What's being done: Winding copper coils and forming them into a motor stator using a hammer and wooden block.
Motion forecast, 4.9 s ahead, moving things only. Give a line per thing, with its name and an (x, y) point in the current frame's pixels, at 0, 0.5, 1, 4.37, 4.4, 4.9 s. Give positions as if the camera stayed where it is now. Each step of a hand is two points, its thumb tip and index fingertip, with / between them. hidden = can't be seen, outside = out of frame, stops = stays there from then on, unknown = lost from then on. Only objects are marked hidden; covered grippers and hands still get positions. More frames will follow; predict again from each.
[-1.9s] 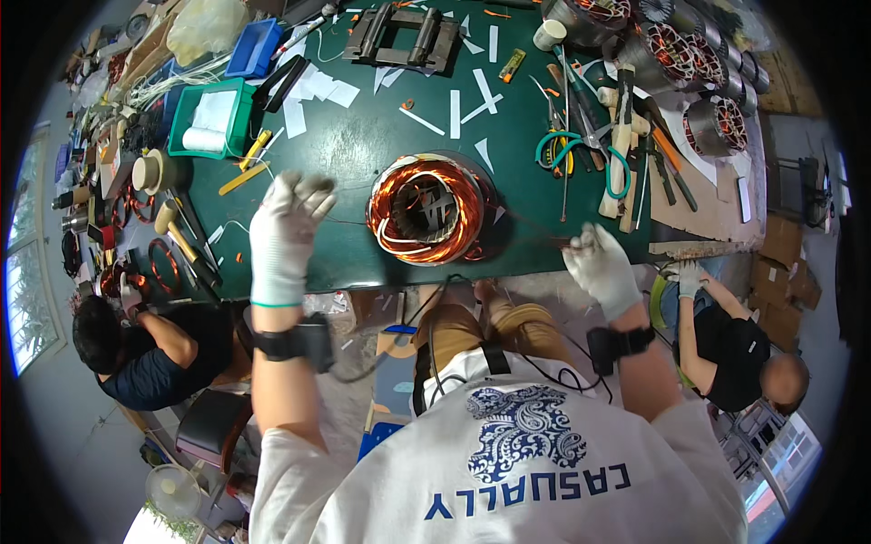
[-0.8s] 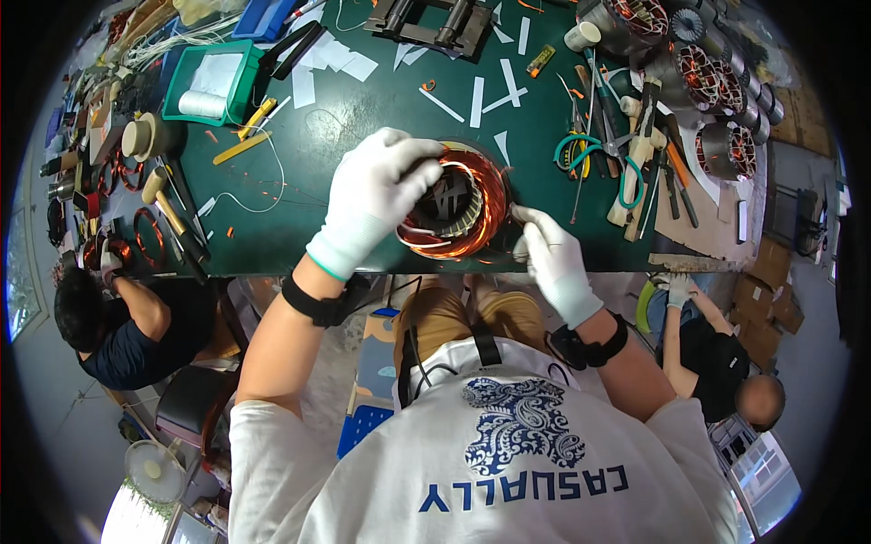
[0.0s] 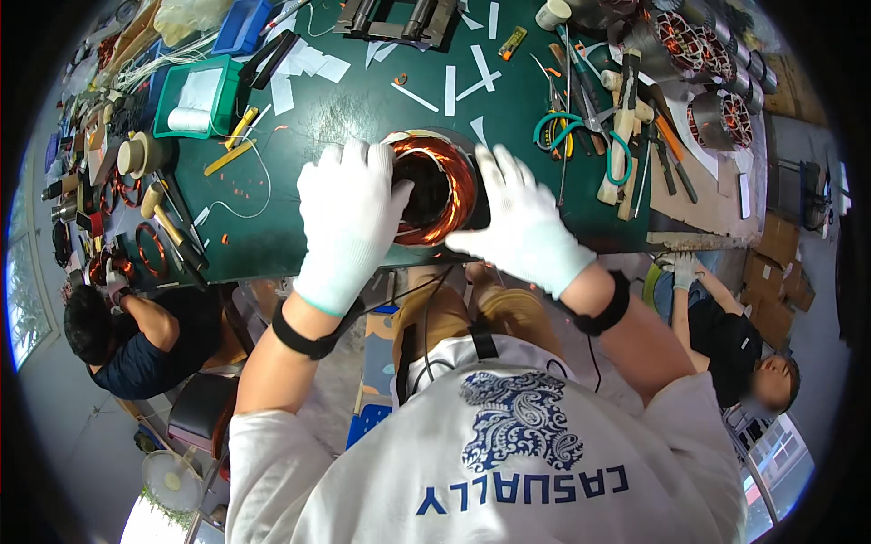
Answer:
motor stator with copper coils: (425, 188) (417, 183) (413, 185) (422, 174) (418, 173) (433, 165)
wooden bar with black tape: (621, 128) (621, 128) (621, 128) (401, 92) (422, 61) (798, 117)
left hand: (399, 184)/(378, 165) (307, 179)/(293, 196) (460, 226)/(440, 195) (487, 211)/(449, 185) (481, 215)/(443, 187) (515, 195)/(472, 183)
right hand: (461, 232)/(489, 147) (535, 294)/(528, 285) (630, 180)/(628, 167) (493, 121)/(474, 80) (468, 118)/(451, 82) (653, 115)/(605, 74)

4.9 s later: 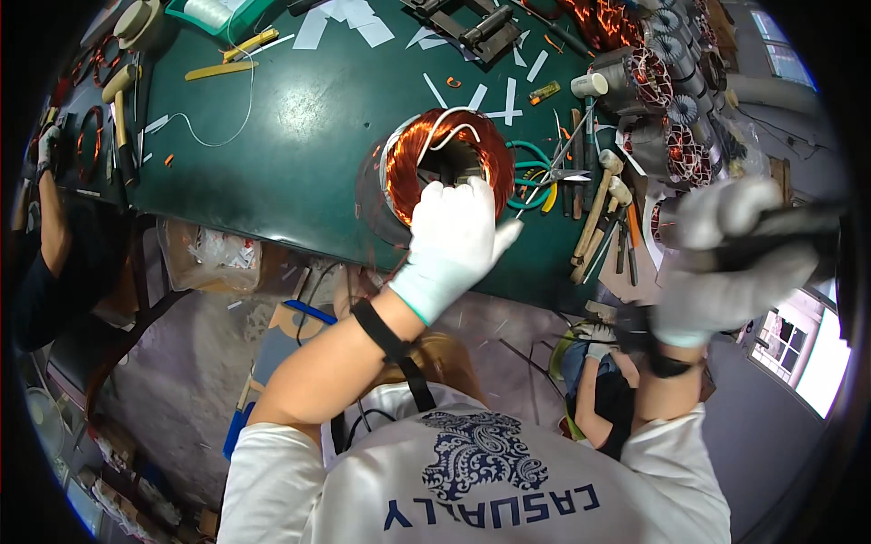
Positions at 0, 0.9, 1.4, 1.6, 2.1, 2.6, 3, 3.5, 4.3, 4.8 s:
motor stator with copper coils: (444, 169) (438, 209) (433, 200) (432, 191) (439, 196) (432, 191) (419, 189) (427, 193) (433, 192) (447, 191)
wooden bar with black tape: (776, 234) (465, 139) (536, 120) (554, 134) stops
mallet with wooden handle: (596, 204) (596, 204) (596, 204) (596, 204) (596, 204) (596, 204) (596, 204) (596, 204) (614, 199) (571, 215)
left hand: (511, 227)/(476, 201) (473, 277)/(459, 229) (455, 269)/(449, 225) (444, 264)/(453, 215) (435, 156)/(442, 147) (409, 161)/(381, 145) (393, 255)/(422, 213) (401, 266)/(440, 218) (438, 266)/(457, 226) (411, 193)/(387, 150)
right hand: (681, 201)/(656, 157) (540, 237)/(545, 192) (554, 208)/(551, 174) (512, 202)/(527, 155) (441, 214)/(497, 165) (448, 222)/(493, 171) (431, 264)/(428, 216) (553, 239)/(555, 223) (606, 225)/(604, 219) (734, 229)/(714, 200)

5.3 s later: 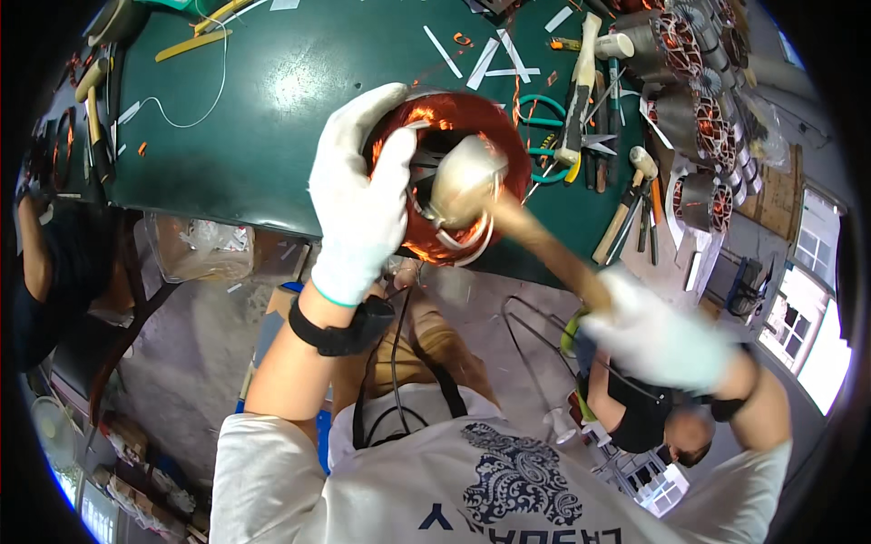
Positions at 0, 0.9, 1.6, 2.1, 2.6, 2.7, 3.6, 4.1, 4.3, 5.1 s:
motor stator with copper coils: (448, 174) (418, 174) (420, 165) (412, 158) (431, 168) (410, 174) (429, 166) (419, 171) (424, 162) (396, 140)
mallet with wooden handle: (510, 218) hidden hidden hidden (468, 226) (467, 225) (461, 221) (458, 218) (487, 197) (597, 122)
left hand: (386, 138)/(373, 101) (354, 201)/(318, 152) (350, 185)/(320, 138) (358, 175)/(330, 124) (347, 168)/(333, 117) (341, 182)/(320, 135) (366, 186)/(343, 127) (354, 187)/(319, 132) (375, 191)/(337, 128) (400, 243)/(384, 217)
right hand: (714, 226)/(718, 209) (751, 219)/(740, 155) unknown

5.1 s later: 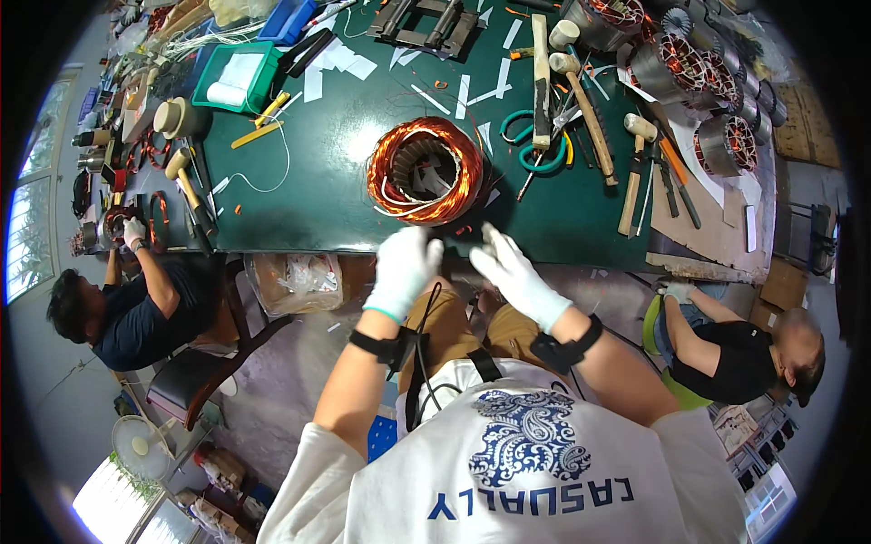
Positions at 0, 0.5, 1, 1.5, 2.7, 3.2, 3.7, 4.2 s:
motor stator with copper coils: (425, 170) (432, 177) (429, 172) (409, 118) (427, 177) (427, 178) (422, 182) (423, 188)
wooden bar with black tape: (540, 82) (540, 82) (540, 82) (540, 82) (533, 92) (547, 94) (546, 77) (469, 146)
green-handled scissors: (538, 137) (538, 137) (538, 137) (538, 137) (538, 137) (600, 114) (586, 96) (586, 96)
left hand: (444, 247)/(430, 230) (376, 103)/(409, 103) (442, 107)/(463, 127) (494, 202)/(497, 199) (415, 241)/(433, 205) (444, 238)/(446, 194) (415, 248)/(432, 204) (405, 251)/(427, 215)
right hand: (474, 256)/(484, 225) (495, 141)/(475, 134) (541, 144)/(509, 157) (506, 142)/(487, 158) (537, 156)/(556, 125) (559, 149)/(572, 117) (569, 140)/(570, 103) (538, 191)/(519, 158)

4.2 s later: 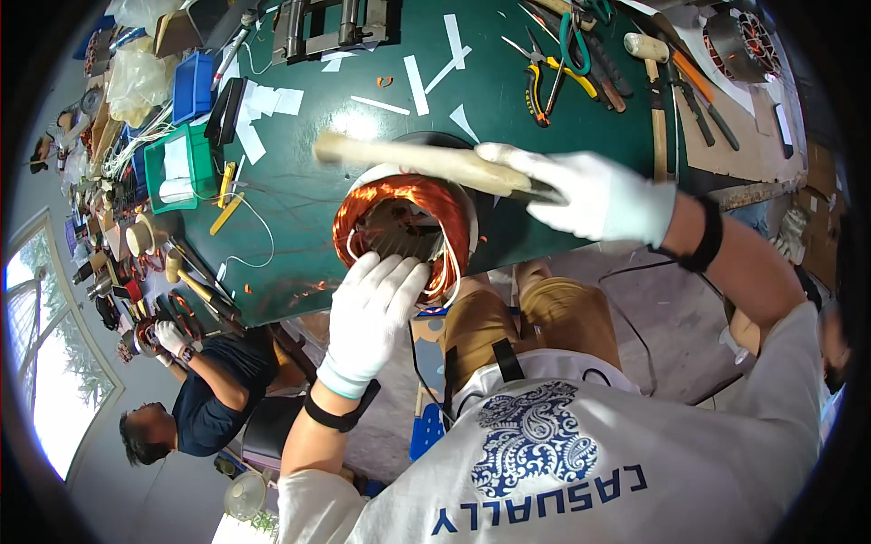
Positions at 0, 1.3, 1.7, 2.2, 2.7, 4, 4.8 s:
motor stator with copper coils: (406, 231) (413, 240) (435, 226) (422, 230) (359, 267) (421, 247) (433, 206)
wooden bar with black tape: (438, 163) (462, 150) (465, 163) (469, 177) (746, 179) (407, 178) (595, 131)
left hand: (414, 306)/(421, 268) (422, 301)/(428, 268) (444, 306)/(451, 263) (472, 288)/(454, 243) (560, 223)/(535, 155) (449, 317)/(430, 278) (487, 231)/(471, 152)
right hand: (544, 185)/(507, 157) (573, 171)/(527, 127) (621, 79)/(607, 54) (572, 241)/(538, 175) (761, 170)/(730, 92) (522, 163)/(450, 131) (601, 193)/(597, 147)

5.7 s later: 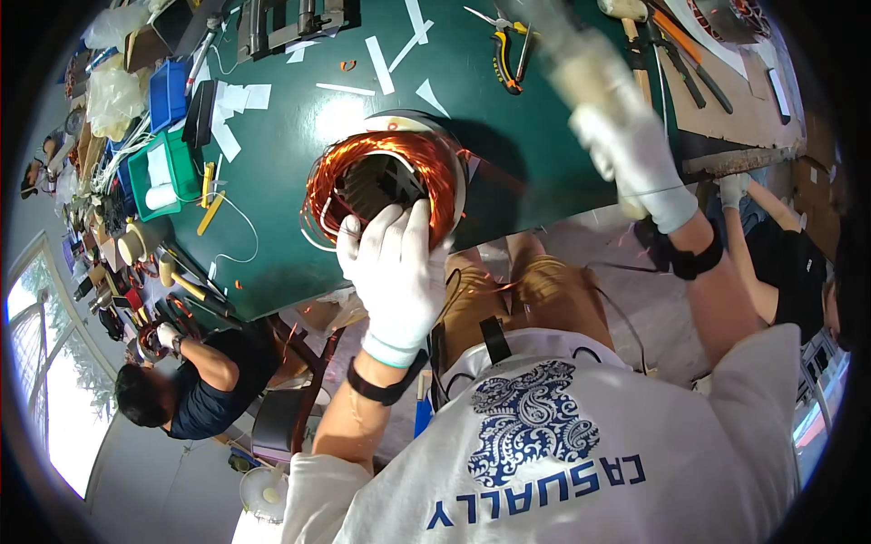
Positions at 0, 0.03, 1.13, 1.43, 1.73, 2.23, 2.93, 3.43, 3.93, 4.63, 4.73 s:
motor stator with copper coils: (386, 188) (383, 190) (369, 186) (365, 187) (361, 198) (361, 198) (361, 198) (340, 206) (367, 202) (386, 213) (377, 210)
wooden bar with black tape: (588, 75) (612, 87) (447, 115) (459, 115) (411, 220) (415, 259) (313, 39) (475, 31) (366, 113) (563, 125) (576, 144)
left hand: (442, 239)/(417, 203) (445, 233)/(418, 198) (371, 254)/(377, 229) (398, 252)/(391, 220) (449, 324)/(449, 313) (454, 327)/(452, 311) (430, 329)/(430, 324) (331, 124)/(356, 121) (348, 269)/(352, 235) (375, 266)/(368, 240) (388, 276)/(378, 265)
right hand: (545, 162)/(532, 110) (553, 130)/(547, 89) (522, 161)/(498, 82) (528, 196)/(516, 113) (523, 224)/(465, 222) (504, 248)/(436, 257) (394, 59)/outside (498, 52)/(496, 23) (436, 123)/(398, 84) (558, 168)/(585, 119) (547, 178)/(585, 122)

